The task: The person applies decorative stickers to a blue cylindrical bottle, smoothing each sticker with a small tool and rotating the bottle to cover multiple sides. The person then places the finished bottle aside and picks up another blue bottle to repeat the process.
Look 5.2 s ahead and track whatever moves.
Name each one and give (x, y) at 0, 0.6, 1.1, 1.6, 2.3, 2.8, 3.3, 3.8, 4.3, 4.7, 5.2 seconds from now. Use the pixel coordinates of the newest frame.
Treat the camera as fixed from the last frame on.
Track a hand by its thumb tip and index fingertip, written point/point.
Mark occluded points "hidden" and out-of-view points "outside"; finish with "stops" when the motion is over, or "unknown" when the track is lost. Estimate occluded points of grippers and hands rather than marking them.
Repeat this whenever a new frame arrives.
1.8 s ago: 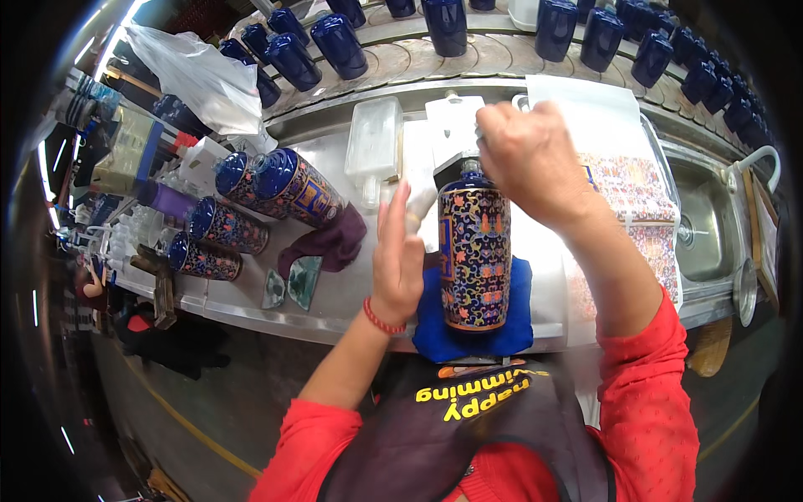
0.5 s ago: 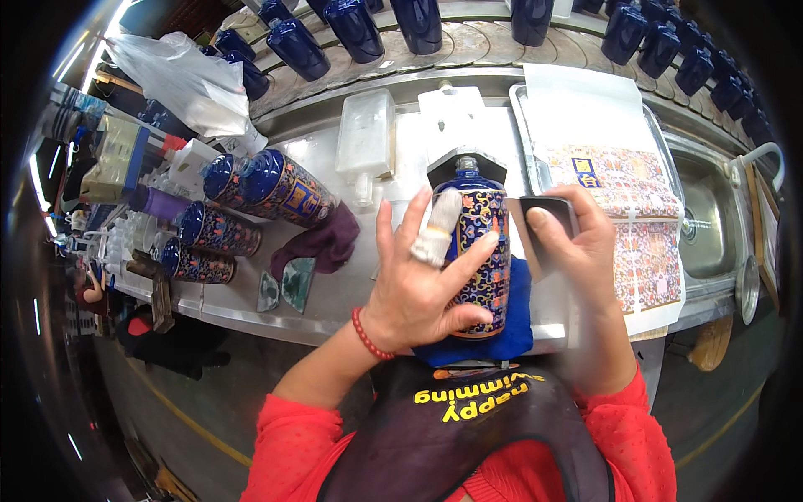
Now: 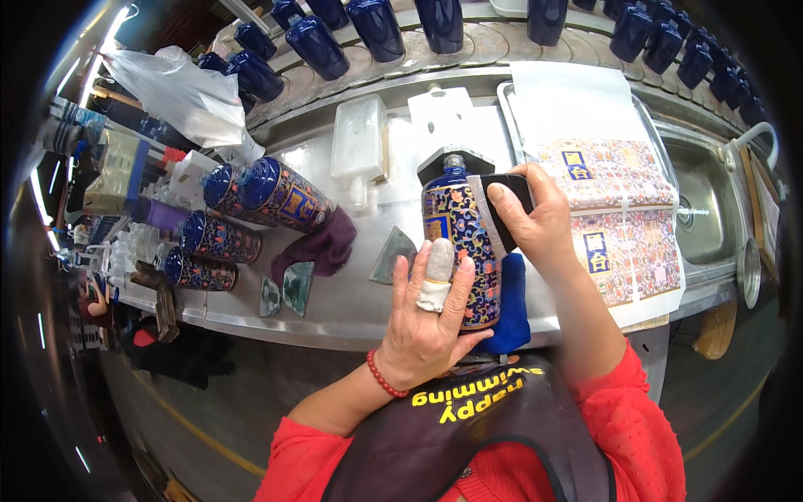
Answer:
black squeegee with pale edge: (502, 208) (500, 187) (523, 206) (519, 215) (500, 194) (501, 194) (500, 195) (532, 183) (466, 219) (534, 205) (536, 212)
left hand: (482, 333)/(470, 261) (479, 328)/(446, 258) (471, 342)/(430, 256) (466, 283)/(442, 193) unknown
right hand: (491, 190)/(503, 186) (486, 185)/(490, 176) (515, 191)/(519, 184) (509, 202)/(514, 193) (510, 215)/(469, 188) (511, 216)/(469, 186) (508, 217)/(467, 189) (546, 203)/(536, 157) (465, 226)/(468, 213) (530, 203)/(532, 192) (529, 210)/(530, 195)

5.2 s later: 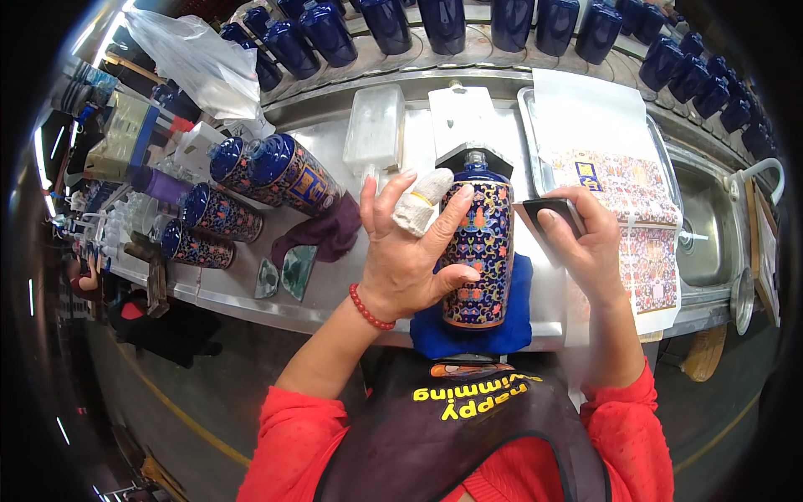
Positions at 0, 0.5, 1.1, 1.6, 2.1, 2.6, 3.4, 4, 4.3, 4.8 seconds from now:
black squeegee with pale edge: (550, 217) (548, 221) (547, 221) (547, 219) (553, 210) (543, 205) (523, 212) (513, 215) (497, 219) (493, 219)
left hand: (485, 276)/(469, 196) (486, 275)/(473, 202) (478, 261)/(471, 204) (461, 220)/(456, 196) (459, 195)/(458, 178) (465, 199)/(457, 180) (459, 197)/(457, 177) (472, 200)/(465, 179) (469, 204)/(464, 180) (470, 208)/(467, 181)
right hand: (543, 214)/(545, 200) (540, 217)/(544, 205) (542, 216)/(545, 204) (539, 214)/(542, 202) (544, 207)/(546, 194) (537, 200)/(539, 184) (523, 222)/(522, 194) (521, 229)/(515, 199) (512, 241)/(499, 213) (498, 255)/(486, 227)

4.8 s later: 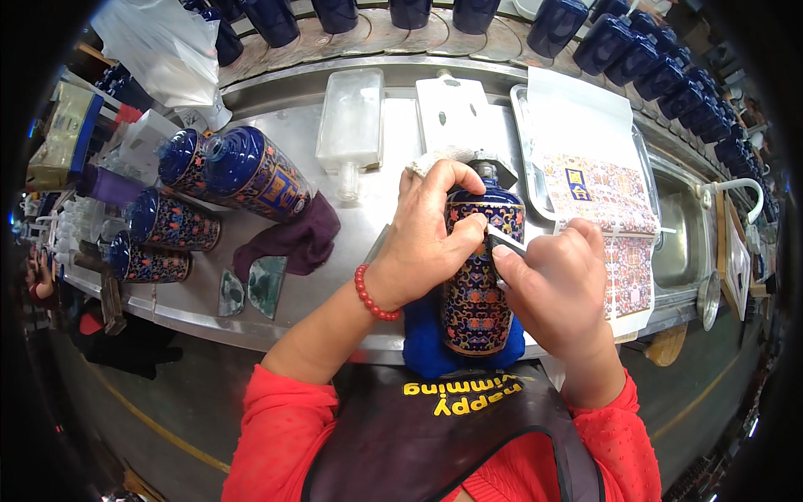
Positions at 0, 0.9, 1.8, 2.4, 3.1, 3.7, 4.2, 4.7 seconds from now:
black squeegee with pale edge: (507, 243) (507, 243) (559, 216) (544, 177) (540, 171) (541, 174) (556, 180) (536, 202)
left hand: (475, 225)/(472, 193) (474, 227)/(473, 191) (482, 227)/(496, 200) (475, 215)/(490, 191) (475, 212)/(484, 193) (482, 225)/(484, 197) (491, 210)/(495, 197) (483, 220)/(489, 200)
right hand: (508, 280)/(503, 255) (520, 269)/(501, 258) (554, 219)/(558, 199) (536, 173)/(532, 172) (527, 168)/(527, 164) (526, 176)/(515, 166) (553, 172)/(545, 143) (531, 220)/(511, 205)

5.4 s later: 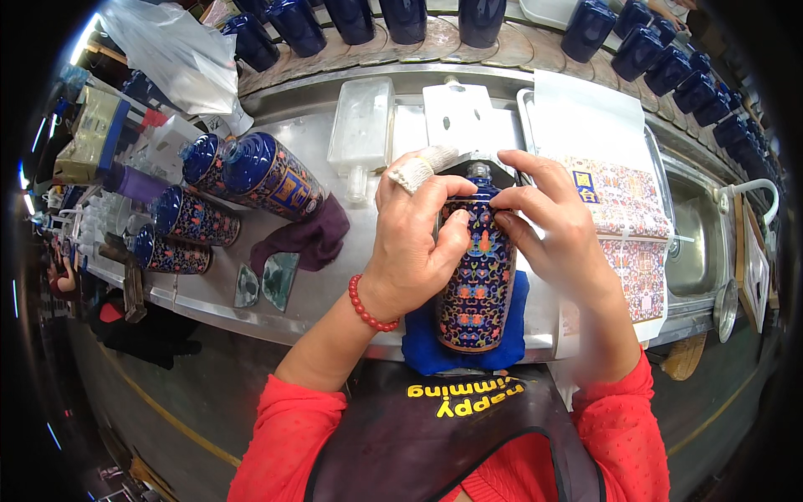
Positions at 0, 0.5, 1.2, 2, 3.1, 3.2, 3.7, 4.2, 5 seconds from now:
black squeegee with pale edge: (527, 191) (530, 192) (531, 191) (534, 194) (540, 212) (541, 213) (539, 214) (542, 212) (540, 222)
left hand: (457, 219)/(468, 190) (461, 221)/(472, 197) (452, 232)/(471, 213) (470, 239)/(486, 209) (463, 259)/(488, 233) (467, 258)/(493, 234) (465, 261)/(491, 238) (460, 266)/(495, 246) (459, 259)/(485, 236)
right hand: (508, 219)/(505, 202) (512, 227)/(509, 213) (516, 219)/(507, 205) (519, 227)/(510, 216) (525, 242)/(518, 230) (525, 242)/(518, 230) (529, 243)/(518, 233) (525, 241)/(519, 228) (521, 249)/(509, 233)

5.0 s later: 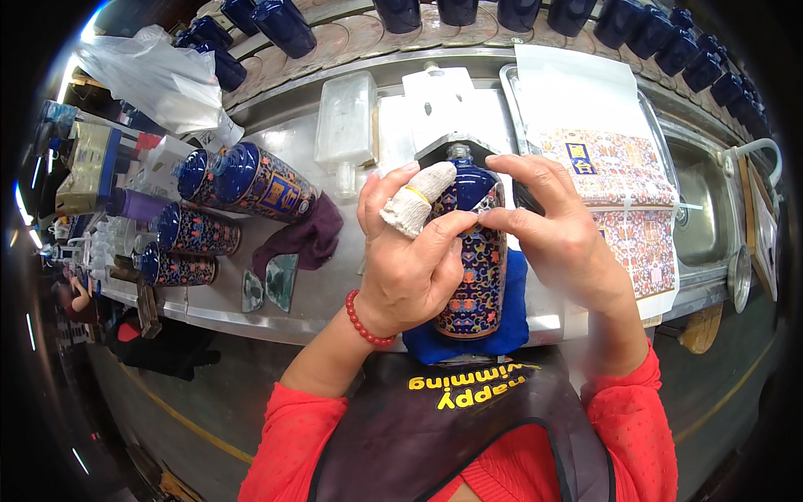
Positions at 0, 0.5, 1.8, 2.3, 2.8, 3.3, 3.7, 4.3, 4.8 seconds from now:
black squeegee with pale edge: (527, 198) (524, 200) (543, 187) (554, 194) (536, 204) (541, 198) (531, 202) (531, 200) (525, 199)
left hand: (447, 244)/(470, 218) (445, 243)/(469, 218) (451, 253)/(482, 225) (455, 255)/(480, 231) (434, 240)/(456, 217) (430, 233)/(444, 204) (431, 230)/(446, 203) (432, 223)/(445, 196) (443, 224)/(448, 189)
right hand: (511, 228)/(494, 213) (516, 230)/(499, 221) (543, 219)/(520, 213) (556, 205)/(544, 161) (539, 184)/(522, 167) (542, 176)/(525, 161) (532, 180)/(516, 168) (532, 178)/(515, 166) (528, 176)/(511, 162)

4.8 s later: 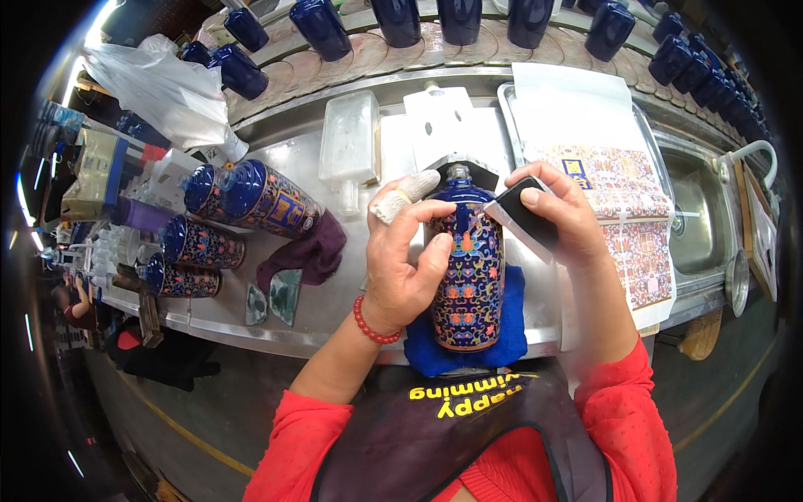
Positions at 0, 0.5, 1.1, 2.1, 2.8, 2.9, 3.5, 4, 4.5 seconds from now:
black squeegee with pale edge: (522, 216) (509, 198) (507, 204) (507, 214) (513, 210) (513, 210) (510, 221) stops
left hand: (443, 242)/(448, 207) (487, 214)/(455, 179) (468, 201)/(448, 190) (432, 207)/(436, 186) (465, 214)/(443, 188) (463, 212)/(443, 187) (456, 201)/(440, 185) (443, 213)/(437, 190) (442, 215)/(438, 190)
right hand: (524, 193)/(508, 180) (529, 230)/(506, 196) (518, 241)/(492, 204) (516, 244)/(478, 213) (526, 237)/(489, 202) (528, 244)/(488, 204) (516, 256)/(475, 222) (509, 249)/(472, 219) (509, 247)/(472, 219)

